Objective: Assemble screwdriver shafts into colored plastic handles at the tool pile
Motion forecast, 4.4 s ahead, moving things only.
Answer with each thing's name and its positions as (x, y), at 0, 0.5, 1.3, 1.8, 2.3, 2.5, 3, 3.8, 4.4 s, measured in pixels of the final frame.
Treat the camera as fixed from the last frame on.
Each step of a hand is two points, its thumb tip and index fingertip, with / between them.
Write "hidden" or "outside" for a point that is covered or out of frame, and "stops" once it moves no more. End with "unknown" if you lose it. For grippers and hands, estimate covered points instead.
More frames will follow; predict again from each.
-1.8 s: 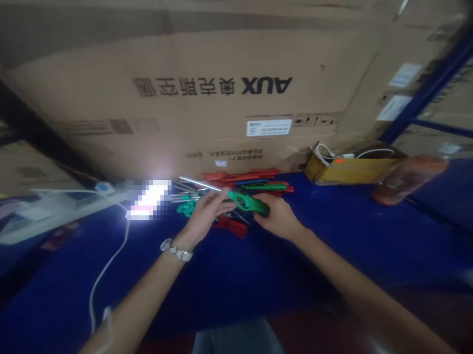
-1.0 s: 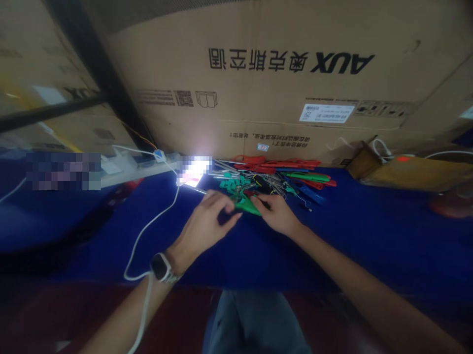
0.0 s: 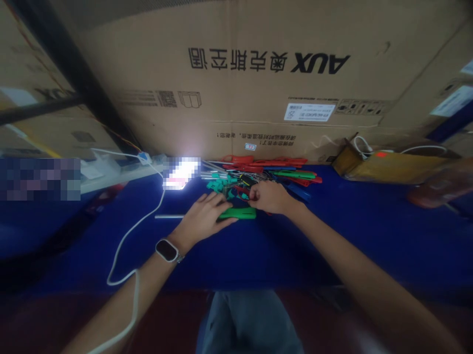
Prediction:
black and yellow screwdriver: (247, 181) (248, 180) (257, 160) (260, 170) stops
left hand: (236, 219)/(232, 208) (239, 217)/(236, 209) (250, 214)/(245, 206) (248, 212)/(244, 204) stops
right hand: (251, 203)/(252, 201) (249, 196)/(247, 192) (252, 165)/(257, 164) (252, 179)/(261, 170) (249, 181)/(257, 172) (250, 181)/(258, 172) (243, 174)/(251, 175) (241, 173)/(250, 176) (243, 189)/(245, 181)

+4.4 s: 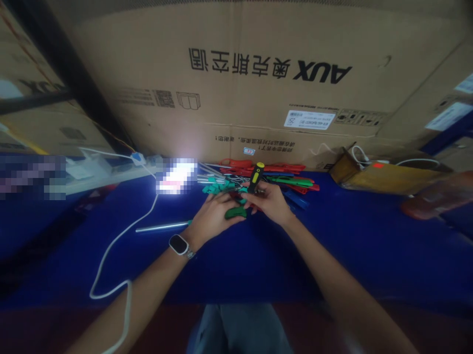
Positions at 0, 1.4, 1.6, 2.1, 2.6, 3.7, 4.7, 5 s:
right hand: (241, 197)/(242, 187) (239, 197)/(246, 203) (238, 198)/(241, 207) (243, 202)/(243, 203) (243, 199)/(248, 201) (241, 200)/(242, 201) (240, 199)/(244, 200) (241, 197)/(241, 198)

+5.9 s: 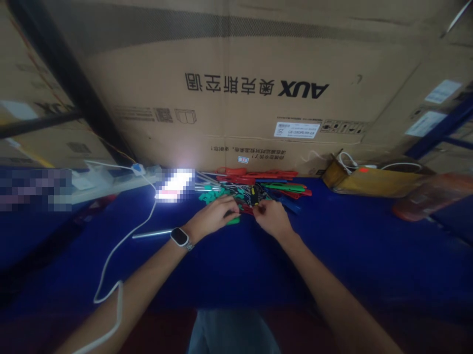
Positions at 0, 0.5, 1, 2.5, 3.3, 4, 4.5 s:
green plastic handle with metal shaft: (228, 221) (229, 224) (230, 221) (227, 202) (212, 201) (226, 203) (229, 191)
left hand: (240, 214)/(237, 216) (239, 219)/(237, 219) (240, 226)/(236, 217) (229, 204)/(230, 200) (220, 204)/(220, 194) (232, 210)/(228, 194) (212, 179)/(216, 184)
right hand: (256, 209)/(258, 216) (233, 229)/(233, 214) (235, 230)/(237, 220) (237, 195)/(236, 201) (230, 201)/(232, 204) (235, 208)/(242, 210) (239, 206)/(245, 217)

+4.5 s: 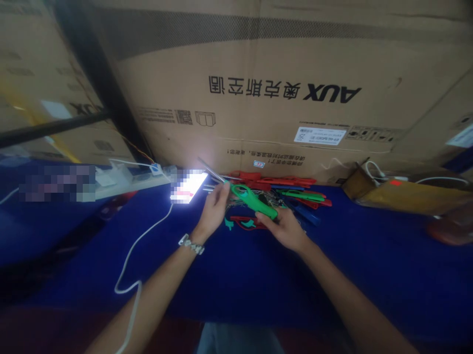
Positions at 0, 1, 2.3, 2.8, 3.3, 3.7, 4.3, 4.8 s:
green plastic handle with metal shaft: (246, 197) (261, 227) (278, 252) (276, 250) (276, 250) (281, 249) (259, 228) (255, 221)
small teal plastic collar: (227, 184) (221, 161) (247, 174) (246, 175) (242, 179) (240, 183) hidden hidden
left hand: (230, 184)/(233, 188) (219, 155)/(224, 159) (248, 167)/(249, 170) (245, 166)/(248, 163) (246, 169)/(253, 172) (245, 185)/(243, 191) (252, 194)/(250, 197) (261, 211)/(256, 211)
right hand: (257, 214)/(261, 225) (246, 211)/(245, 216) (255, 198)/(257, 215) (254, 197)/(257, 213) (253, 200)/(257, 216) (264, 197)/(266, 211) (249, 184)/(248, 196) (253, 179)/(250, 185)

